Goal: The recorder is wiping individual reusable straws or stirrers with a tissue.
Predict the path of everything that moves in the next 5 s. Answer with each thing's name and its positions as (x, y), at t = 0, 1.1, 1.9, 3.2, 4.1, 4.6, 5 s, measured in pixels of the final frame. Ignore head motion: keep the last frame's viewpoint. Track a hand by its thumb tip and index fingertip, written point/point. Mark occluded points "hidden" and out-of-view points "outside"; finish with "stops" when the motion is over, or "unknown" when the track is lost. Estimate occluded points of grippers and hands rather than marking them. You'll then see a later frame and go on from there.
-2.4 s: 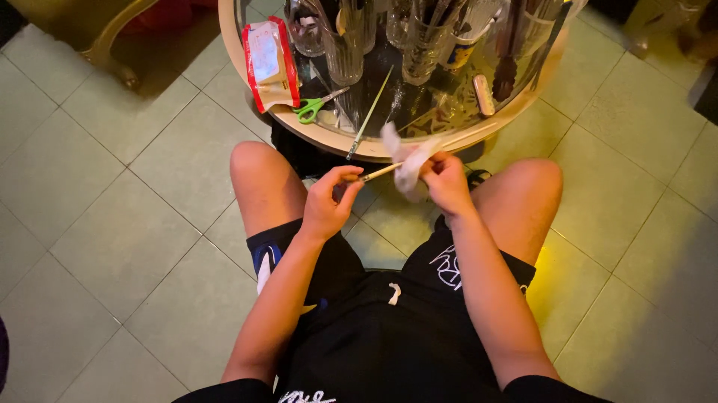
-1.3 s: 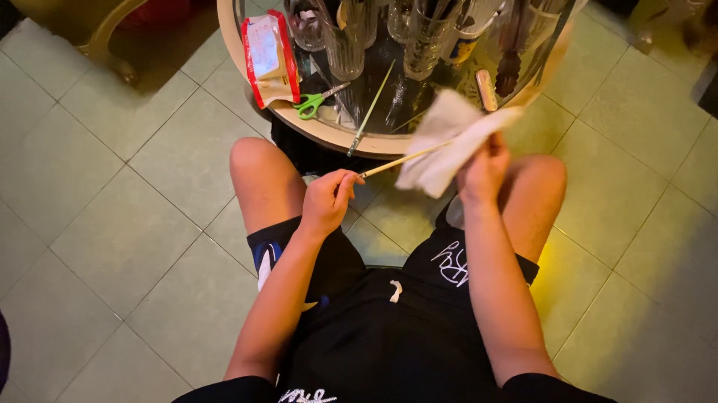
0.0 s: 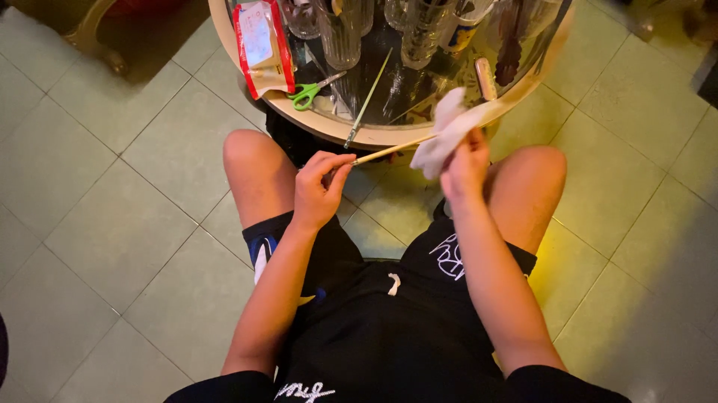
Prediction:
white tissue: (451, 131) (400, 152) (393, 151) (456, 130) (443, 134) (455, 127) (439, 137)
left hand: (348, 166)/(350, 156) (365, 185)/(361, 171) (355, 174)/(360, 167) (343, 165)/(350, 157) (359, 172)/(363, 167) (356, 173)/(357, 159) (359, 176)/(363, 163)
right hand: (460, 127)/(461, 119) (410, 152)/(406, 141) (408, 154)/(404, 150) (471, 126)/(469, 116) (452, 132)/(451, 123) (473, 125)/(472, 118) (443, 137)/(445, 126)

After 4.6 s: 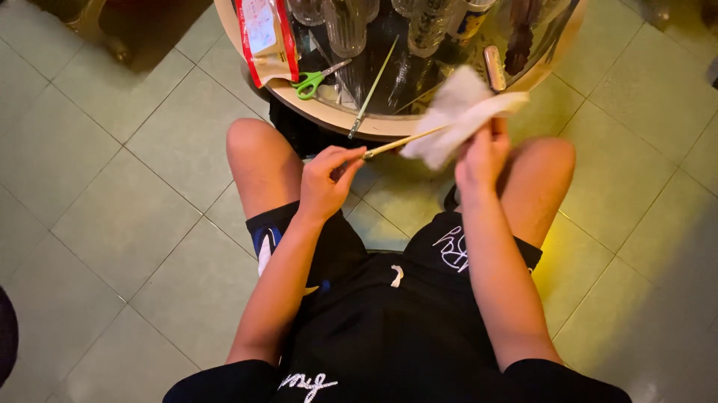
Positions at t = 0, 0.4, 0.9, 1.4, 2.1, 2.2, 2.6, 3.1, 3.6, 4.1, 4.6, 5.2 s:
white tissue: (462, 116) (446, 126) (474, 111) (466, 121) (439, 143) (438, 146) (440, 144) (436, 142) (440, 127) (445, 128) (463, 127) (470, 120)
yellow chopstick-like stick: (417, 137) (423, 136) (424, 141) (359, 83) hidden hidden hidden (379, 71) stops
black chopstick-like stick: hidden hidden hidden hidden hidden hidden hidden (364, 10) (416, 147) (415, 149) (423, 149) (415, 145)
left hand: (360, 162)/(362, 148) (363, 166)/(368, 152) (365, 171)/(369, 160) (328, 132)/(325, 125) (428, 32)/(426, 12) outside outside (350, 7)/(340, 12) (379, 173)/(376, 155) (383, 180)/(374, 171) (380, 177)/(383, 165) (375, 168)/(372, 160)
right hand: (481, 114)/(480, 107) (450, 127)/(452, 116) (492, 110)/(493, 100) (487, 118)/(485, 103) (457, 131)/(451, 124) (456, 133)/(450, 125) (461, 131)/(451, 125) (457, 129)/(448, 126) (455, 124)/(451, 119) (462, 124)/(456, 119) (491, 113)/(485, 104) (488, 112)/(489, 100)

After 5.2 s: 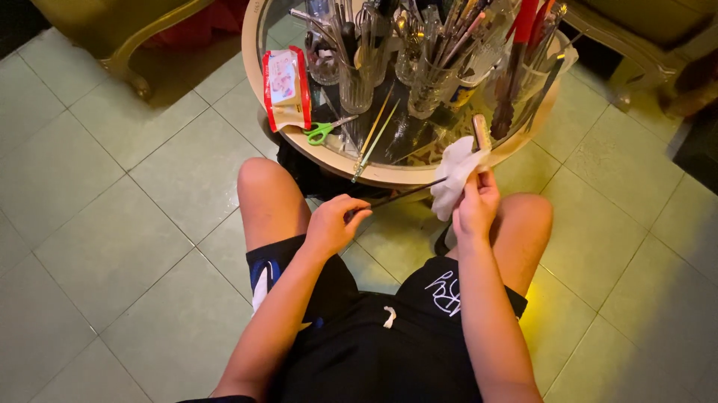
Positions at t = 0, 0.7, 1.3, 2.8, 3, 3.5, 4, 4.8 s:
white tissue: (457, 175) (444, 176) (451, 176) (459, 176) (459, 178) (380, 204) (454, 168) (384, 191)
black chopstick-like stick: (406, 194) (405, 197) (409, 187) (409, 186) (407, 187) (438, 197) (416, 185) (425, 179)
left hand: (369, 212)/(366, 205) (372, 216)/(364, 210) (361, 200)/(359, 195) (354, 195)/(354, 193) (351, 195)/(353, 200) (369, 209)/(368, 204) (365, 205)/(365, 196) (368, 207)/(362, 203)
right hand: (472, 169)/(473, 159) (473, 169)/(470, 163) (470, 172)/(467, 163) (480, 171)/(479, 159) (477, 172)/(477, 159) (385, 212)/(383, 205) (476, 167)/(478, 156) (404, 193)/(403, 197)

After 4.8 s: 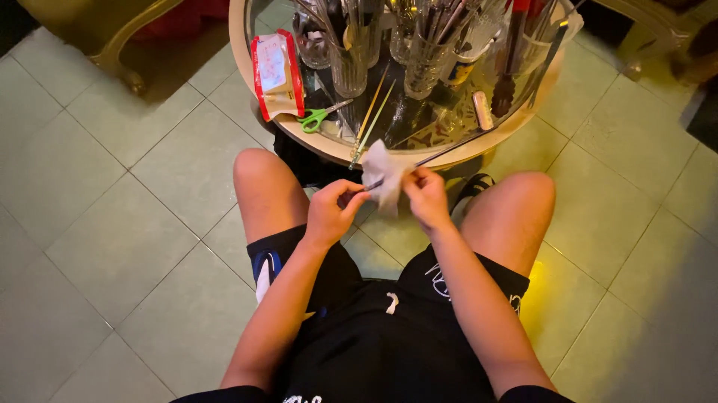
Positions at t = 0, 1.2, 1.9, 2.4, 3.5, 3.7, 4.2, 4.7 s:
white tissue: (384, 176) (458, 157) (459, 155) (440, 160) (436, 158) (409, 172) (454, 153) (403, 187)
black chopstick-like stick: (424, 161) (412, 170) (408, 170) (424, 167) (419, 168) (420, 166) (408, 174) (423, 166)
left hand: (367, 194)/(360, 190) (360, 191)/(355, 185) (355, 185)/(351, 182) (361, 193)/(360, 193) (366, 198)/(365, 189) stops
right hand: (404, 177)/(403, 181) (482, 152)/(478, 138) (485, 149)/(480, 136) (460, 155)/(456, 146) (456, 150)/(449, 142) (425, 166)/(420, 167) (479, 145)/(478, 134) (411, 176)/(412, 173)

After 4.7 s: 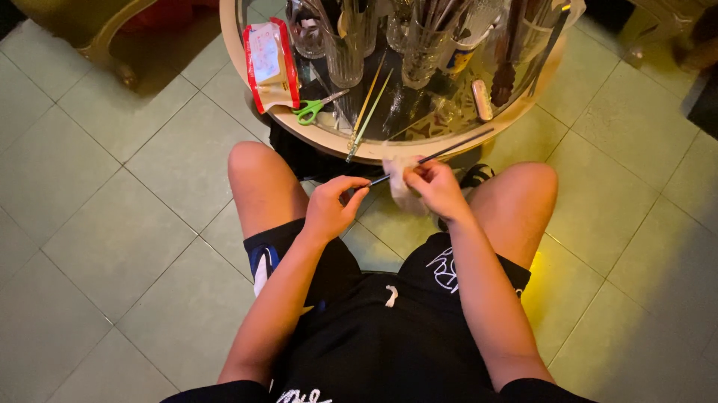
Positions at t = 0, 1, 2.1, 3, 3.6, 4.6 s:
white tissue: (404, 181) (435, 150) (451, 156) (452, 158) (390, 183) (398, 171)
black chopstick-like stick: (424, 160) (420, 160) (408, 168) (409, 164) (429, 155) (429, 157)
left hand: (366, 191)/(366, 181) (364, 189)/(363, 181) (349, 181)/(347, 201) (350, 178)/(349, 178) (374, 200)/(368, 194) (366, 191)/(369, 189)
right hand: (412, 171)/(412, 168) (449, 149)/(451, 141) (470, 147)/(472, 134) (476, 148)/(473, 134) (400, 181)/(397, 178) (411, 172)/(413, 173)

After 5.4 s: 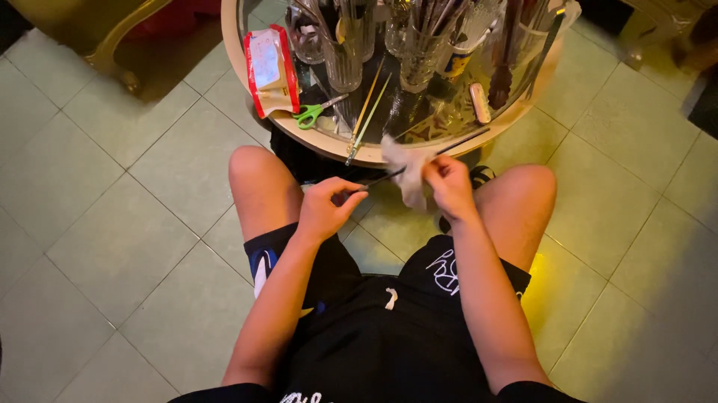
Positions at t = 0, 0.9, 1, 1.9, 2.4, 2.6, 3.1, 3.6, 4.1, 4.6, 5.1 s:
white tissue: (408, 170) (413, 161) (438, 152) (441, 151) (384, 180) (389, 175) (436, 163) (460, 158) (408, 171) (461, 154) (458, 155)
black chopstick-like stick: (422, 161) (412, 162) (406, 168) (406, 171) (421, 156) (414, 155) (417, 166) (412, 177) (419, 163) (413, 179) (411, 171)
right hand: (419, 169)/(421, 175) (431, 159)/(430, 157) (462, 144)/(461, 142) (465, 142)/(462, 135) (394, 183)/(397, 189) (413, 167)/(411, 171) (444, 151)/(443, 143) (486, 144)/(484, 135) (428, 163)/(426, 164) (482, 145)/(479, 136) (481, 146)/(480, 135)

